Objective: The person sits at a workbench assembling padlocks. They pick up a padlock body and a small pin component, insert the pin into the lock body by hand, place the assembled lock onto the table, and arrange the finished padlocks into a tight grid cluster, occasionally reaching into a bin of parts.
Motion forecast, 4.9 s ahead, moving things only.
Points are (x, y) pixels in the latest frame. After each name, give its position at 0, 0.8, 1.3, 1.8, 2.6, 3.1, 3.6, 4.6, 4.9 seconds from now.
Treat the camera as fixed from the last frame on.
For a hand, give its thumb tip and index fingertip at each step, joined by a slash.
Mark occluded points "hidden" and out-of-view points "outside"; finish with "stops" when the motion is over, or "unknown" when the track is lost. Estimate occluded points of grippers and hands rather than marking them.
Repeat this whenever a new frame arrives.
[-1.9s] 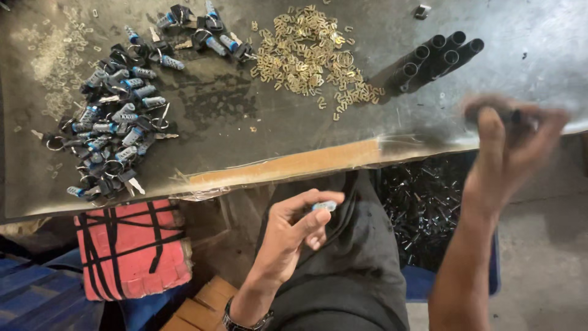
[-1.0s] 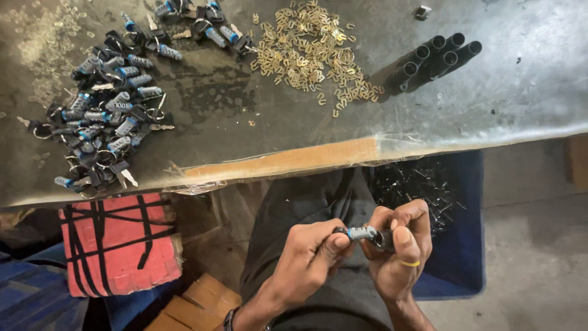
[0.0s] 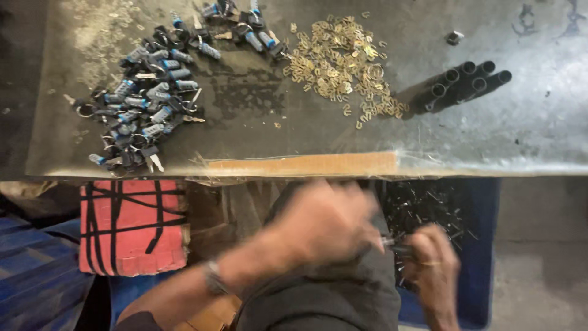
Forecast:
grey lock cylinder with keys: (267, 40) (357, 181) (386, 222) (387, 226) (384, 225) (384, 223) (369, 225) (360, 246) (318, 215)
small brass U-shaped clip: hidden hidden hidden (347, 209) (368, 220) (371, 222) (367, 222) hidden hidden
left hand: (366, 235)/(363, 223) (336, 190)/(344, 179) (353, 181)/(347, 131) (343, 213)/(343, 206) (362, 224)/(360, 214) (363, 224)/(364, 216) (362, 228)/(361, 217) (356, 246)/(361, 239) (315, 217)/(321, 216)
right hand: (422, 235)/(414, 243) (347, 205)/(360, 167) (372, 222)/(368, 220) (382, 233)/(372, 216) (380, 235)/(374, 219) (390, 224)/(368, 223) (377, 228)/(366, 231) (366, 246)/(368, 242) (428, 144)/(442, 145)

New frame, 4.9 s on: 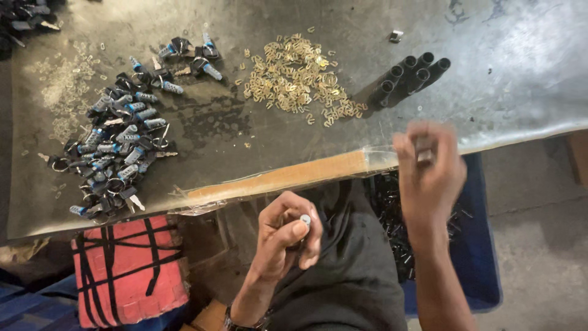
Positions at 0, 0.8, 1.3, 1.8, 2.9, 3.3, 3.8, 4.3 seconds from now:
grey lock cylinder with keys: (305, 222) (326, 237) (351, 246) (355, 240) hidden hidden hidden hidden
grey lock cylinder with keys: (211, 71) (211, 71) (211, 71) (211, 71) (214, 85) (327, 201) (348, 215) (358, 210)
black tubular lock housing: (382, 94) (408, 220) (378, 244) (378, 238) hidden hidden hidden hidden
left hand: (302, 223)/(309, 222) (312, 237)/(345, 230) (339, 251)/(342, 273) (342, 250)/(329, 251) (218, 92)/(216, 81) (323, 161)/(324, 138) (319, 173)/(300, 128) (312, 187)/(312, 169)
right hand: (396, 136)/(411, 135) (424, 227)/(411, 208) (397, 231)/(389, 230) (386, 226)/(384, 231) (401, 216)/(404, 203) (325, 205)/(313, 208) (348, 222)/(335, 205) (360, 219)/(344, 204)

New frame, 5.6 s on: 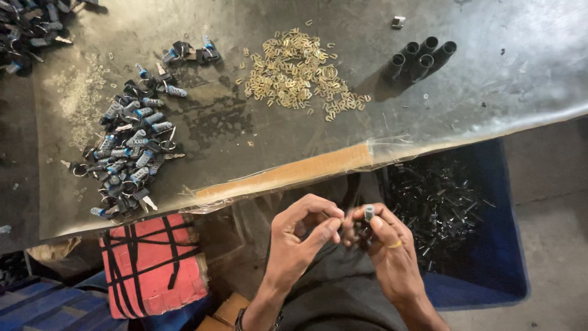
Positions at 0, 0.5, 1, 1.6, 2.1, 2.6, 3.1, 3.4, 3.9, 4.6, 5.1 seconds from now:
grey lock cylinder with keys: (368, 214) (358, 220) (358, 221) (330, 211) (325, 200) (328, 211) (347, 224) (358, 232) (360, 231) (366, 242) (393, 246)
black tubular lock housing: (444, 53) (444, 53) (444, 53) (444, 53) (525, 112) (409, 214) (392, 223) (386, 229) (381, 242) (389, 240) (411, 244)
left hand: (337, 222)/(339, 216) (342, 222)/(337, 216) (349, 224)/(347, 216) (328, 213)/(327, 213) (322, 204)/(331, 200) (317, 212)/(341, 217) (333, 226)/(345, 254) (345, 237)/(355, 262) (347, 236)/(353, 261) (357, 250)/(340, 253) (375, 264)/(375, 231)
right hand: (373, 221)/(360, 220) (370, 226)/(358, 224) (369, 229)/(361, 225) (457, 80)/(472, 61) (514, 117)/(535, 100) (414, 226)/(416, 197) (421, 225)/(397, 214) (409, 231)/(393, 217) (407, 232)/(398, 227) (402, 235)/(396, 234) (409, 244)/(415, 237)

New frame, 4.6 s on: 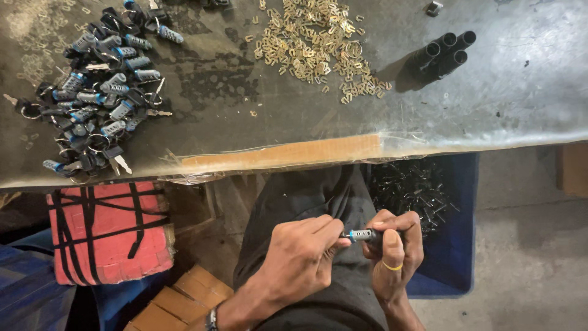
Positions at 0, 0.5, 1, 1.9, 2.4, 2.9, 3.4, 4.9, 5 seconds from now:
grey lock cylinder with keys: (359, 235) (382, 240) hidden hidden hidden hidden hidden hidden hidden
grey lock cylinder with keys: (169, 34) (169, 34) (175, 44) (367, 223) (386, 215) (373, 206) (356, 195) (362, 202) (365, 202)
black tubular lock housing: (383, 236) (396, 240) hidden hidden hidden hidden hidden hidden hidden
small brass U-shaped clip: hidden hidden hidden hidden hidden hidden (338, 185) (361, 192) (363, 194)
left hand: (348, 242)/(331, 243) (363, 257)/(368, 225) (175, 38)/(181, 30) (307, 108)/(325, 86) (325, 164)/(315, 132) (318, 173)/(323, 165) (325, 183)/(335, 174) (353, 196)/(351, 188) (353, 197)/(355, 186)
right hand: (393, 232)/(384, 229) (391, 240)/(396, 233) (410, 205)/(411, 194) (363, 229)/(364, 216) (385, 216)/(381, 205) (378, 215)/(359, 204) (354, 205)/(344, 196) (369, 212)/(363, 207) (371, 213)/(365, 207)

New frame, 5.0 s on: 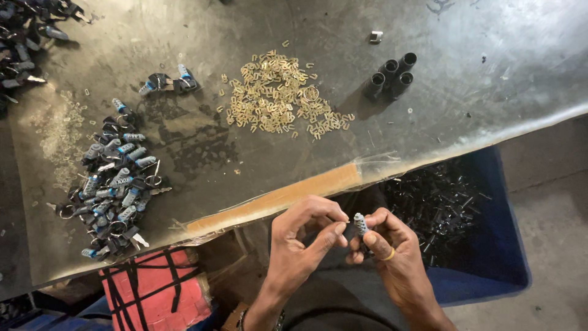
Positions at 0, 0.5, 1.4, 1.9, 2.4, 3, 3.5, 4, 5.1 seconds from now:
grey lock cylinder with keys: (361, 224) (357, 221) (346, 235) (314, 218) (329, 229) (353, 237) (364, 243) (407, 234) hidden
black tubular lock housing: (401, 85) (401, 85) (401, 85) (432, 94) (388, 224) (373, 243) (382, 243) (430, 236) hidden
left hand: (341, 226)/(340, 216) (344, 225)/(340, 216) (343, 241)/(344, 227) (317, 221)/(319, 211) (314, 232)/(337, 244) (345, 245)/(342, 263) (352, 256)/(339, 255) (307, 236)/(306, 227) (210, 151)/(207, 138)
right hand: (369, 235)/(365, 228) (365, 231)/(363, 227) (360, 250)/(361, 230) (403, 87)/(430, 73) (420, 226)/(401, 207) (397, 223)/(393, 223) (389, 226)/(390, 231) (447, 214)/(440, 223) (350, 224)/(349, 213)

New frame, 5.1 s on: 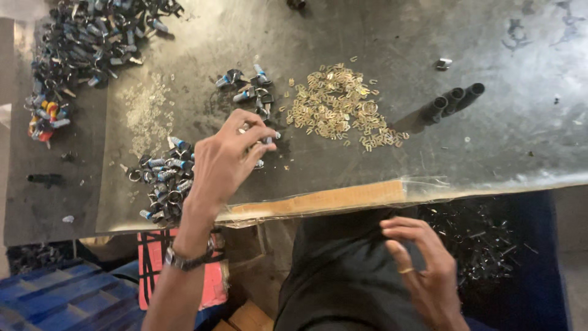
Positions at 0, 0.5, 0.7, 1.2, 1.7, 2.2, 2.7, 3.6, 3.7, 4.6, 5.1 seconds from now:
grey lock cylinder with keys: (269, 137) (375, 230) (391, 239) (385, 224) (385, 239) (388, 239) (391, 239) (396, 255) (382, 249) (375, 230) (398, 256)
black tubular lock housing: (469, 96) (469, 96) (469, 96) (469, 96) (469, 96) (469, 96) (469, 96) (469, 96) (469, 96) (466, 236) (434, 260)
small brass U-shaped clip: hidden hidden hidden hidden (368, 227) (377, 231) (389, 233) hidden hidden hidden hidden
left hand: (272, 146)/(272, 134) (348, 176)/(348, 141) (355, 189)/(345, 149) (355, 218)/(345, 176) (365, 233)/(363, 218) (372, 234)/(369, 224) (380, 238)/(380, 229) (393, 255)/(395, 241) (381, 249)/(384, 238) (361, 229)/(389, 224) (385, 260)/(384, 286)
right hand: (390, 241)/(391, 230) (368, 234)/(361, 230) (384, 243)/(377, 240) (389, 233)/(374, 223) (378, 257)/(389, 242) (386, 251)/(395, 243) (392, 251)/(398, 247) (386, 272)/(400, 263) (400, 264)/(410, 248) (492, 250)/(465, 225) (458, 252)/(442, 248)

